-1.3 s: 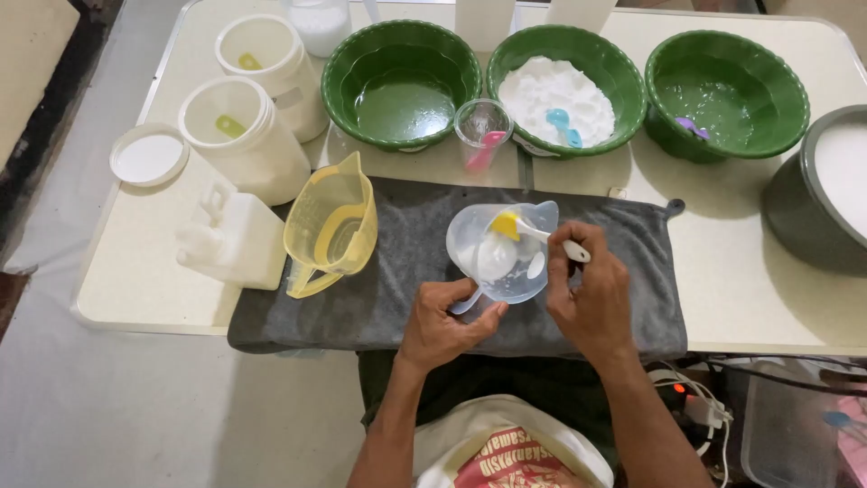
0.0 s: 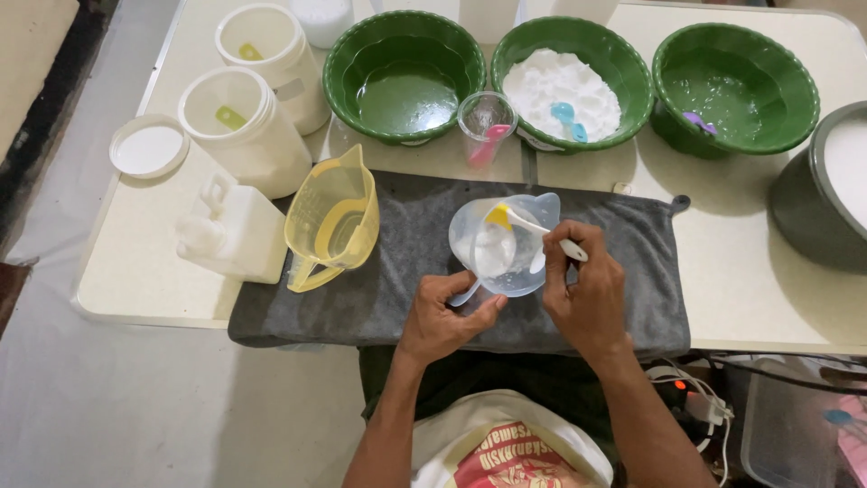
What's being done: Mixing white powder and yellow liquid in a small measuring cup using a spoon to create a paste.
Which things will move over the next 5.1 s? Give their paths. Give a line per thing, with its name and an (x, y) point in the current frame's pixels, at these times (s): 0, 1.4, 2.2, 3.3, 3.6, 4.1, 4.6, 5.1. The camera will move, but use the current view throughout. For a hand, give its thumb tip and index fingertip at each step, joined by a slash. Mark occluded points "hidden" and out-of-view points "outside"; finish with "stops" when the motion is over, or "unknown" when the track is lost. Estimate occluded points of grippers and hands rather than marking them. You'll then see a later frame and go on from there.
yellow spatula with white handle: (535, 230) (536, 222) (538, 245) (535, 224) (528, 254) (543, 235) (531, 223) (518, 249)
left hand: (505, 293)/(474, 314) (502, 295)/(470, 314) (503, 289)/(484, 300) (504, 293)/(482, 306) (506, 293)/(488, 302) (506, 292)/(466, 305) (505, 291)/(468, 305) (505, 299)/(467, 315)
right hand: (555, 241)/(554, 240) (559, 230)/(556, 229) (539, 254)/(541, 247) (554, 237)/(554, 226) (537, 256)/(536, 259) (559, 247)/(557, 240) (561, 230)/(560, 227) (542, 243)/(540, 246)

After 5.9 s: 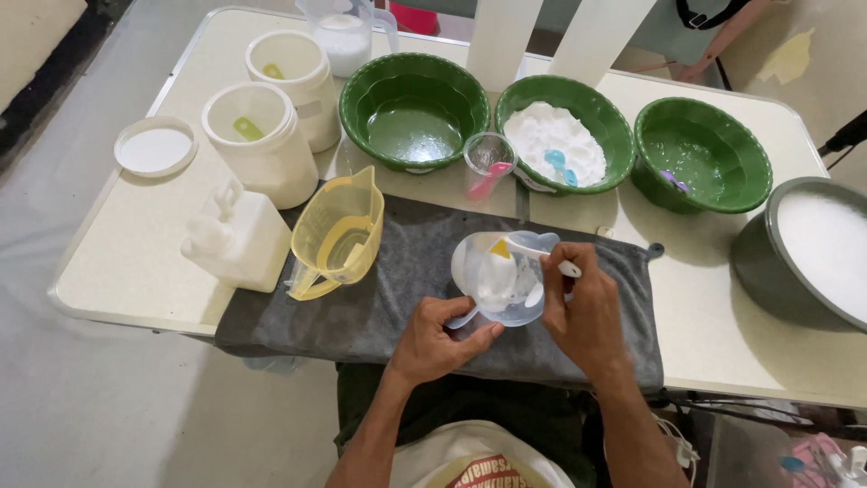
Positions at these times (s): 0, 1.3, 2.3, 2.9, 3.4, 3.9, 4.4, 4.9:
yellow spatula with white handle: (531, 255) (533, 256) (511, 283) (517, 283) (532, 283) (542, 269) (538, 256) (529, 275)
right hand: (547, 262)/(551, 270) (556, 269)/(556, 267) (523, 293)/(522, 292) (533, 292)/(530, 294) (547, 293)/(545, 291) (565, 278)/(565, 276) (558, 272)/(562, 271) (551, 284)/(553, 288)

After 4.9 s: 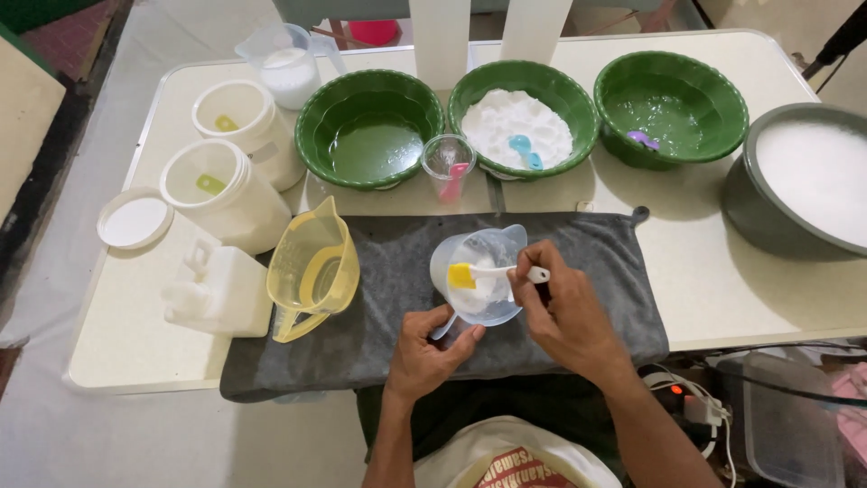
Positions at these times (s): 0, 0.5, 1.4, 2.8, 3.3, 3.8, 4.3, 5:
yellow spatula with white handle: (496, 272) (514, 276) (510, 279) (519, 283) (529, 277) (538, 266) (520, 281) (516, 290)
right hand: (520, 277)/(521, 280) (536, 275)/(534, 276) (529, 273)/(535, 279) (538, 279)/(546, 284) (542, 278)/(551, 281) (560, 269)/(574, 279) (542, 279)/(553, 282) (534, 287)/(543, 294)

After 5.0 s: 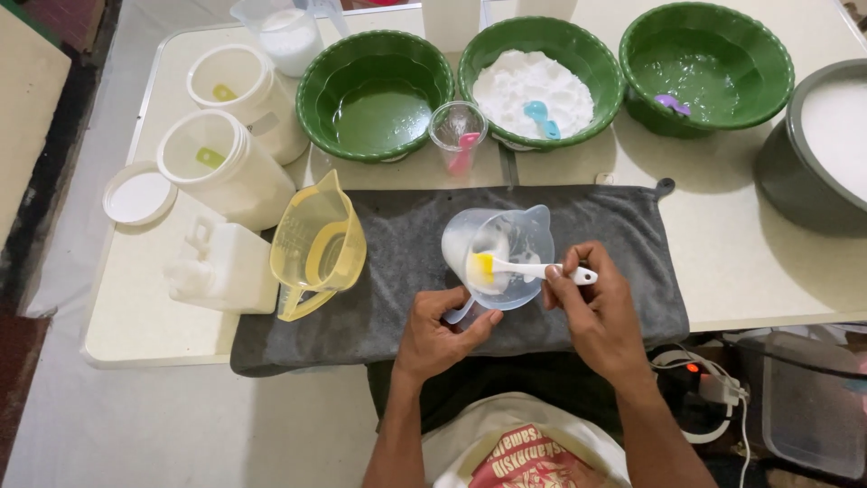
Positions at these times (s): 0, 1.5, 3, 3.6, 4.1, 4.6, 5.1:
yellow spatula with white handle: (531, 270) (536, 270) (555, 248) (535, 274) (552, 249) (542, 264) (531, 266)
right hand: (550, 267)/(560, 274) (551, 270)/(562, 281) (584, 255)/(600, 274) (553, 272)/(567, 283) (575, 266)/(582, 259) (569, 278)/(550, 271) (560, 271)/(537, 257)

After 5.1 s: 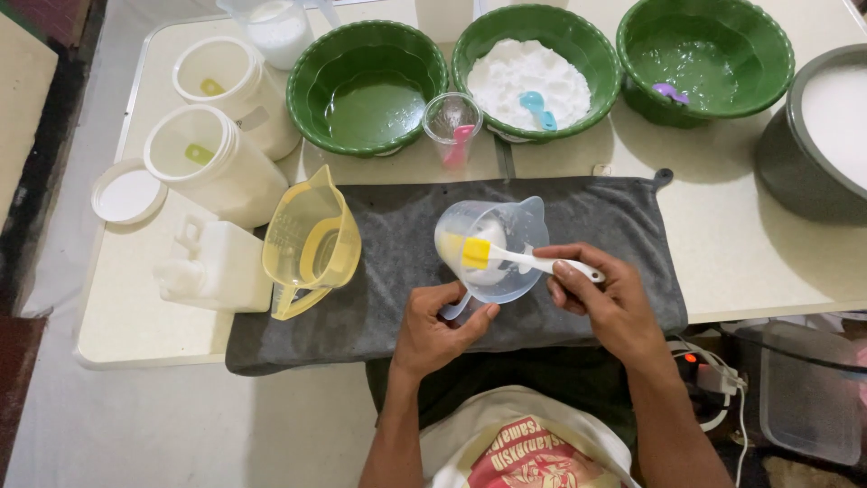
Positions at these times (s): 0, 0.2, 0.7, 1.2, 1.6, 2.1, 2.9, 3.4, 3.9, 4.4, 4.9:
yellow spatula with white handle: (528, 260) (550, 240) (527, 266) (545, 242) (528, 264) (531, 253) (521, 264) (538, 255) (521, 256) (531, 259) (524, 253)
right hand: (557, 265)/(534, 251) (584, 255)/(561, 237) (549, 266)/(527, 262) (576, 253)/(553, 237) (551, 271)/(535, 268) (563, 263)/(541, 246) (548, 268)/(528, 255) (563, 264)/(546, 260) (548, 259)/(529, 248) (553, 271)/(541, 267) (553, 258)/(535, 244)

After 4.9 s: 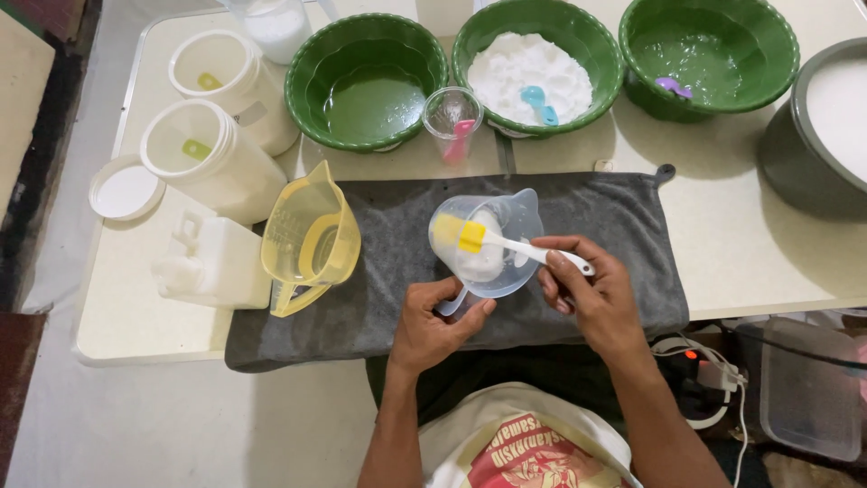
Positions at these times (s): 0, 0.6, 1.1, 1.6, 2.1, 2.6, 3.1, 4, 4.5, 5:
yellow spatula with white handle: (523, 249) (525, 258) (542, 230) (518, 259) (533, 243) (522, 248) (524, 255) (531, 257) (528, 241) (520, 257)
right hand: (552, 254)/(534, 241) (546, 257)/(524, 254) (574, 242)/(554, 227) (543, 259)/(522, 250) (558, 255)/(546, 251) (551, 249)/(531, 241) (547, 250)/(527, 251) (552, 257)/(539, 255) (558, 245)/(536, 233) (541, 252)/(519, 252)

